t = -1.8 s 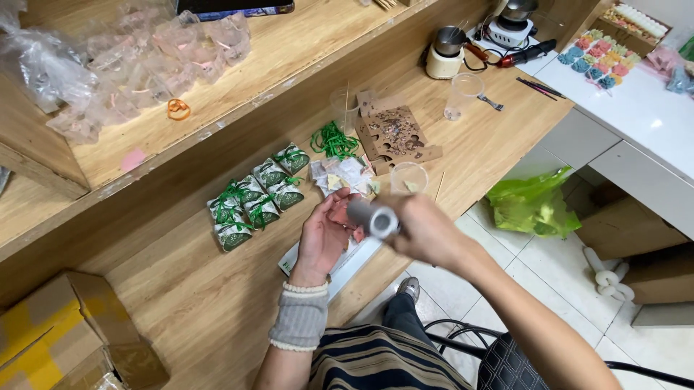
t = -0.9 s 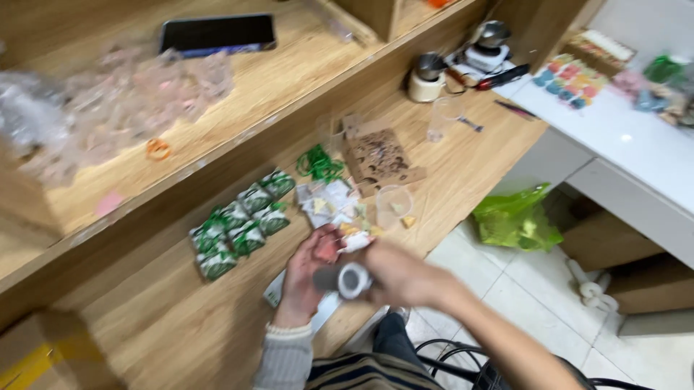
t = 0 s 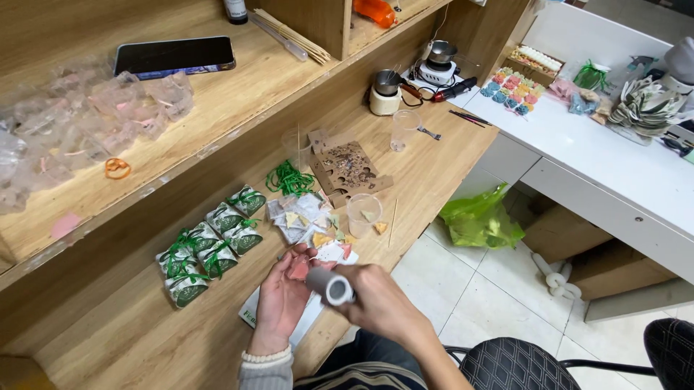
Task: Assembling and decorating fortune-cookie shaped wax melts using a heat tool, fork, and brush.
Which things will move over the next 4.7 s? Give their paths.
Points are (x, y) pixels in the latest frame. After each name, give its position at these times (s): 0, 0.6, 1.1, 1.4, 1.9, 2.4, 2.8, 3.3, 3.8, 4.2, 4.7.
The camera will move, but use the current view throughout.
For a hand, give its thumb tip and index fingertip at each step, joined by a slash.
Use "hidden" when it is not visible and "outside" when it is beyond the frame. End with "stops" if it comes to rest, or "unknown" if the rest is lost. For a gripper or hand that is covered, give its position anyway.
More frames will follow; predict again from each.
grey handheld blower tool: (331, 286) (312, 300) (320, 294) (316, 308) (315, 299) (311, 271) (318, 296) (324, 288) (325, 272) (318, 309) (317, 295)
pink triangular wax melt: (299, 269) (288, 279) (284, 274) (295, 274) (298, 276) (299, 276) (299, 276) (301, 278) stops
left hand: (286, 255)/(303, 249) (272, 268)/(290, 258) (271, 276)/(285, 257) (275, 270)/(297, 248) (280, 271)/(304, 250) (278, 271)/(299, 256) (278, 271)/(299, 247) (282, 273)/(305, 252) stops
right hand: (328, 304)/(336, 289) (302, 320)/(303, 295) (312, 315)/(315, 289) (317, 325)/(316, 299) (328, 309)/(324, 294) (322, 288)/(319, 272) (328, 308)/(323, 288) (335, 297)/(330, 281) (339, 288)/(335, 276) (335, 312)/(328, 296) (335, 296)/(329, 281)

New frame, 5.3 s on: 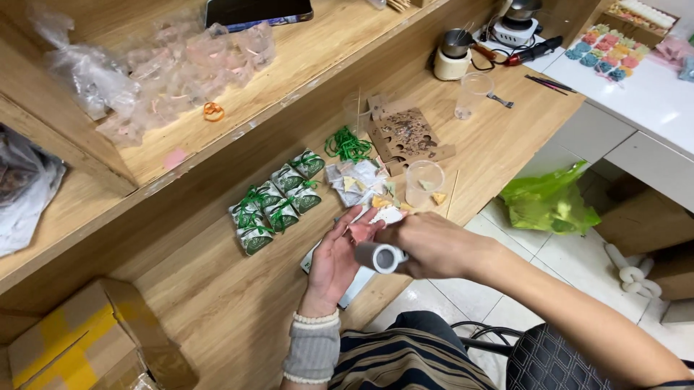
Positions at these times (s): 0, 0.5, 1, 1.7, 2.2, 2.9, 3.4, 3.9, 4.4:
grey handheld blower tool: (380, 257) (382, 236) (382, 236) (379, 256) (383, 260) (383, 248) (380, 233) (380, 233) (377, 254)
right hand: (396, 259)/(392, 247) (399, 239)/(391, 223) (400, 247)/(394, 234) (402, 256)/(385, 240) (405, 261)/(389, 247) (401, 250)/(392, 237) (397, 247)/(383, 228) (399, 250)/(392, 233) (391, 262)/(387, 244)

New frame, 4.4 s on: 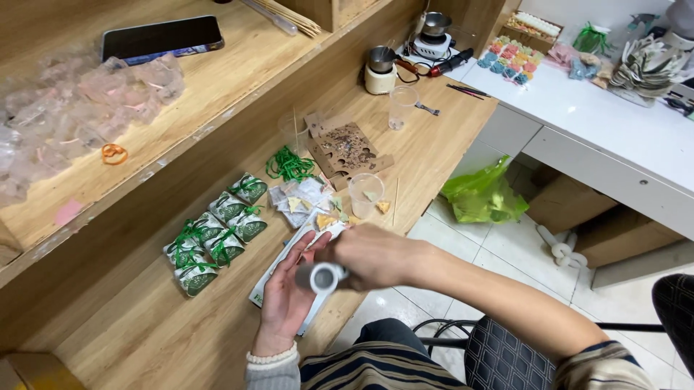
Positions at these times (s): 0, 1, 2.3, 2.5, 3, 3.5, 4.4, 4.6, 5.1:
grey handheld blower tool: (321, 277) (322, 269) (339, 249) (337, 253) (341, 254) (355, 270) (360, 271) (363, 268) (375, 268)
pink triangular wax melt: hidden hidden (300, 259) (297, 260) (249, 261) (241, 286) (229, 324) stops
left hand: (291, 251)/(314, 232) (289, 253)/(310, 234) (279, 250)/(304, 227) (280, 250)/(304, 228) (254, 267)/(253, 247) (250, 308)/(250, 313) (284, 282)/(274, 285) (284, 251)/(278, 253) (299, 249)/(302, 247)
right hand: (336, 284)/(331, 266) (336, 274)/(327, 260) (356, 260)/(343, 247) (355, 268)/(342, 254) (363, 262)/(341, 246) (359, 288)/(351, 265) (361, 290)/(360, 270) (359, 290)/(356, 266) (368, 286)/(369, 265)

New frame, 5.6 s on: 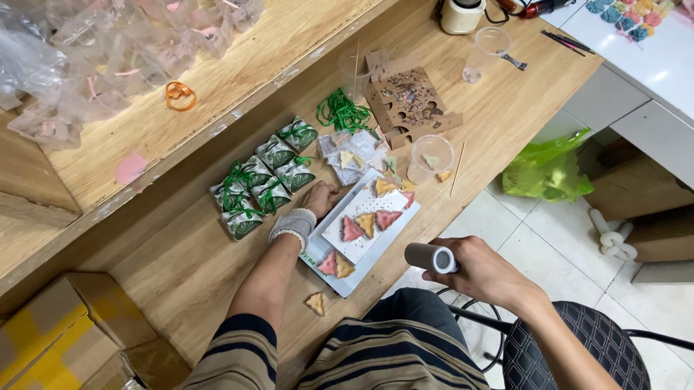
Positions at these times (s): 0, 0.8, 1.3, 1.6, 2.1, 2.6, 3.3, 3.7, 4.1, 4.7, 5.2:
grey handheld blower tool: (433, 258) (433, 253) (420, 237) (415, 245) (409, 243) (417, 234) (453, 201) (451, 203) (442, 195) (424, 196) (420, 215)
yellow triangular wax melt: (316, 302) (316, 302) (330, 289) (343, 277) (376, 245) (385, 241) (404, 233) (399, 233) (392, 229) (393, 251) (376, 219)
small clear mold: (316, 303) (316, 303) (330, 290) (343, 279) (377, 248) (385, 244) (403, 236) (398, 236) (393, 232) (392, 252) (375, 222)
small blue wax piece: hidden (347, 147) (383, 157) stops
left hand: (334, 200)/(337, 192) (351, 161)/(342, 138) (333, 297)/(319, 290) (313, 286)/(304, 278) (380, 238)/(378, 199) (389, 236)/(389, 201) (410, 241)/(397, 203) (401, 234)/(392, 205) (390, 230)/(382, 200) (388, 238)/(379, 202) (368, 217)/(363, 193)
right hand: (424, 278)/(422, 252) (426, 270)/(423, 246) (411, 267)/(411, 243) (407, 282)/(406, 258) (412, 281)/(407, 250) (435, 266)/(424, 237) (420, 219)/(424, 205) (416, 222)/(421, 211) (411, 220)/(411, 209) (397, 222)/(402, 205) (416, 253)/(398, 229)

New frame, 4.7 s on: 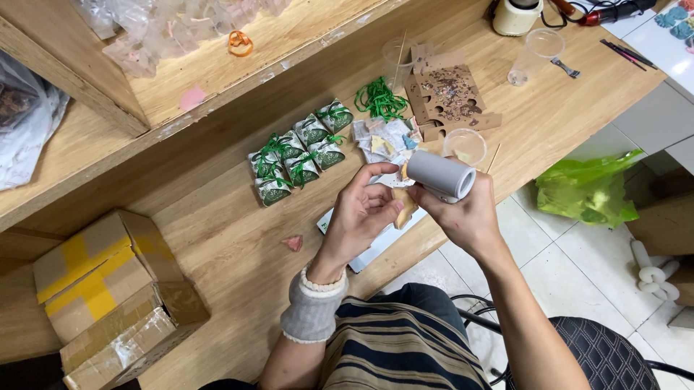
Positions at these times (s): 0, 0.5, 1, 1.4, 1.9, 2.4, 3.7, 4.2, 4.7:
grey handheld blower tool: (441, 179) (436, 199) (347, 261) (327, 288) (380, 180) outside outside stops
yellow triangular wax melt: (403, 206) (391, 177) (312, 177) (275, 198) (282, 191) (328, 195) (386, 194) (394, 192) (387, 189)
small clear mold: (402, 207) (390, 179) (311, 179) (274, 200) (281, 193) (327, 198) (385, 197) (395, 196) (386, 193)
left hand: (401, 204)/(396, 171) (385, 183)/(383, 163) (309, 180)/(307, 163) (275, 200)/(274, 186) (282, 194)/(282, 181) (328, 198)/(329, 183) (384, 204)/(380, 183) (395, 206)/(389, 186) (384, 199)/(384, 180)
right hand: (411, 190)/(418, 175) (426, 223)/(412, 200) (350, 286)/(336, 257) (326, 283)/(304, 252) (372, 179)/(340, 129) outside (402, 205)/(400, 188) (408, 202)/(411, 185) (395, 203)/(397, 195)

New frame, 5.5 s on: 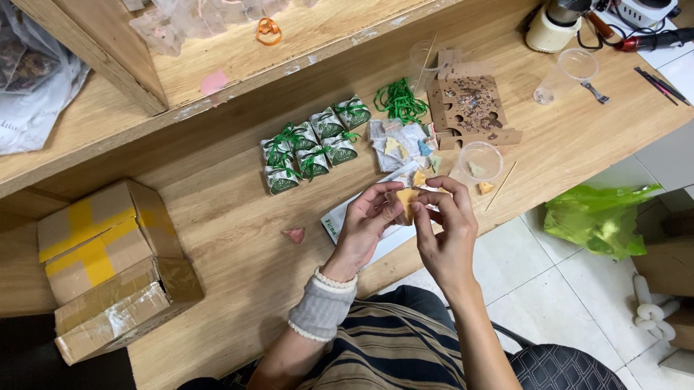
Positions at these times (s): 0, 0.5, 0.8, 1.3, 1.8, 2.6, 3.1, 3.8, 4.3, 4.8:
yellow triangular wax melt: (407, 200) (431, 189) (486, 185) (466, 136) (441, 120) (476, 152) (469, 231) (445, 228) (486, 174) (509, 170)
small clear mold: (400, 204) (397, 200) (370, 175) (368, 57) (234, 49) hidden hidden hidden hidden hidden
small metal fork: (594, 91) (594, 91) (594, 91) (594, 91) (594, 91) (594, 91) (594, 91) (594, 91) (594, 91) (543, 130)
left hand: (397, 205)/(402, 186) (392, 207)/(394, 186) (372, 185)/(369, 164) (379, 84)/(349, 35) (269, 60)/(213, 47) (357, 144)/(338, 137) (446, 230)/(461, 226) (431, 226)/(441, 215) (476, 173)/(481, 167) (507, 169)/(494, 160)
right hand: (417, 202)/(418, 197) (445, 189)/(445, 185) (498, 185)/(499, 182) (480, 134)/(478, 129) (454, 112)/(450, 107) (490, 149)/(487, 141) (492, 233)/(489, 223) (532, 232)/(533, 231) (584, 161)/(580, 172) (544, 137)/(549, 147)

